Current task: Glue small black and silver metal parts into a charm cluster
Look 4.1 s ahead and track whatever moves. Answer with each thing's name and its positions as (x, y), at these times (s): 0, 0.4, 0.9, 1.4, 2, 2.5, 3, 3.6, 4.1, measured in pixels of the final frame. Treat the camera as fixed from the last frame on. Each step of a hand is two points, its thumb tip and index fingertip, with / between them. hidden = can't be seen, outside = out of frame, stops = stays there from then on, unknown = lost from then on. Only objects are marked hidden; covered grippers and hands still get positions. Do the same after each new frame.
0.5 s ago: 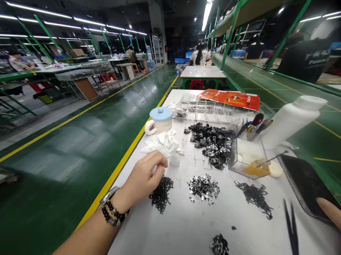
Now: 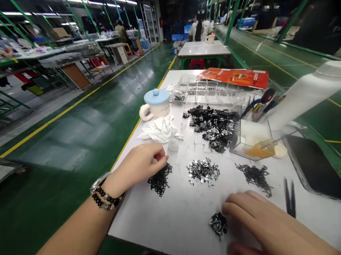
black and silver charm cluster: (218, 224) (220, 222) (223, 204) (221, 209) (221, 203) (218, 202) (216, 201) (215, 197) (213, 195)
small black metal part: hidden hidden hidden hidden hidden hidden hidden (262, 171) (268, 183)
left hand: (165, 158)/(162, 162) (188, 194)/(192, 196) (219, 229)/(221, 185) (217, 225)/(215, 196) (218, 222)/(213, 193) (217, 217)/(205, 192) (211, 213)/(206, 198) (209, 208)/(204, 195) (209, 209)/(202, 193)
right hand: (237, 239)/(223, 218) (232, 230)/(217, 217) (229, 214)/(218, 198) (228, 221)/(217, 202) (229, 221)/(219, 191) (262, 193)/(258, 188) (254, 181)/(254, 182) (266, 173)/(268, 178) (255, 187)/(259, 181)

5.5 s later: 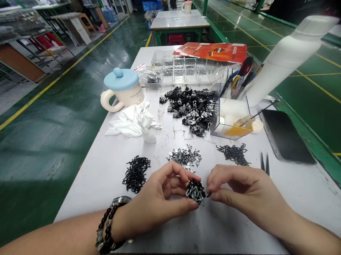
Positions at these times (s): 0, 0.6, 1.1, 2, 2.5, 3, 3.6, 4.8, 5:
black and silver charm cluster: (196, 191) (197, 195) stops
left hand: (198, 207)/(185, 185) (199, 210)/(187, 184) (199, 207)/(187, 182) (201, 209)/(187, 184) (204, 210)/(189, 187) (202, 209)/(189, 185) (200, 208)/(187, 184) (197, 205)/(188, 181) (198, 206)/(188, 181)
right hand: (210, 194)/(212, 194) (209, 194)/(207, 195) (208, 196)/(206, 197) (215, 193)/(211, 202) (220, 195)/(211, 203) (212, 196)/(215, 207) (212, 194)/(214, 205) (211, 198)/(208, 201) (214, 197)/(207, 200)

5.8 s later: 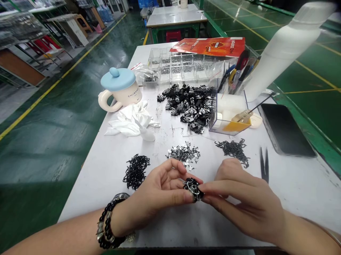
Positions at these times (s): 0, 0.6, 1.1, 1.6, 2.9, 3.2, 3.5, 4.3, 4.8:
black and silver charm cluster: (193, 189) (194, 189) (200, 200) (196, 201) (198, 195) (196, 198) (195, 196) (198, 204) (199, 206)
left hand: (194, 196)/(184, 175) (191, 196)/(184, 174) (197, 225)/(198, 180) (186, 204)/(206, 198) (201, 204)/(200, 196) (196, 206)/(200, 202) (195, 203)/(195, 200) (195, 210)/(198, 205) (194, 214)/(197, 209)
right hand: (210, 192)/(202, 189) (207, 196)/(200, 185) (206, 212)/(198, 189) (199, 202)/(193, 193) (199, 196)/(210, 201) (199, 197)/(208, 201) (199, 197)/(208, 199) (202, 217)/(198, 200) (205, 214)/(197, 203)

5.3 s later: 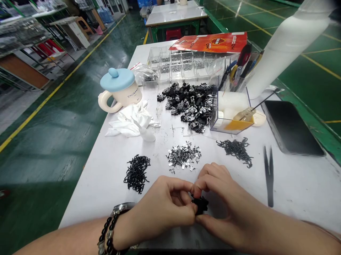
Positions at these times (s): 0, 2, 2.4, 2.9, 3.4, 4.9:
black and silver charm cluster: (200, 205) (191, 203) (187, 203) (182, 200) (178, 194) (184, 198)
black tweezers: (270, 176) (270, 176) (270, 176) (270, 176) (274, 214) (230, 217)
left hand: (196, 213)/(197, 209) (180, 205)/(191, 203) (174, 203)/(187, 202) (170, 203)/(183, 198) (170, 198)/(181, 191) (175, 202)/(183, 195)
right hand: (207, 213)/(200, 202) (276, 121)/(311, 109) (286, 126)/(309, 113) (286, 175)/(263, 165) (269, 209)/(272, 208) (211, 219)/(201, 211)

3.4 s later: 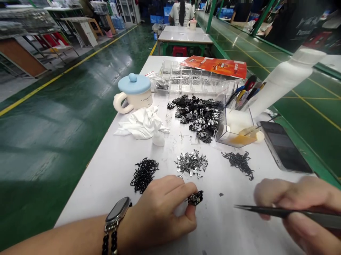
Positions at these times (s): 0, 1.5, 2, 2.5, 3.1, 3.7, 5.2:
black and silver charm cluster: (196, 198) (200, 202) (202, 204) (199, 194) (203, 200) (197, 197) (194, 197)
black tweezers: (290, 214) (249, 218) (254, 209) (259, 200) (240, 205) hidden (212, 184)
left hand: (187, 201)/(198, 194) (191, 205)/(200, 199) (193, 209)/(201, 204) (191, 203)/(199, 197) (208, 203)/(203, 199) (199, 200)/(196, 197) (192, 199)/(193, 193)
right hand: (285, 211)/(288, 210) (229, 222)/(224, 212) unknown

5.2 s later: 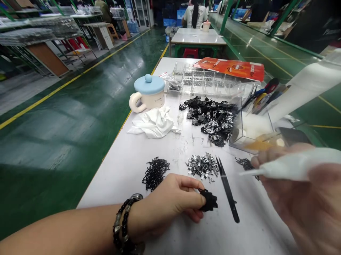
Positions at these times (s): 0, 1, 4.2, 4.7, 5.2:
small translucent glue bottle: hidden (279, 198) (181, 147) stops
thin black applicator stick: (286, 131) (286, 131) (286, 131) (289, 131) (287, 171)

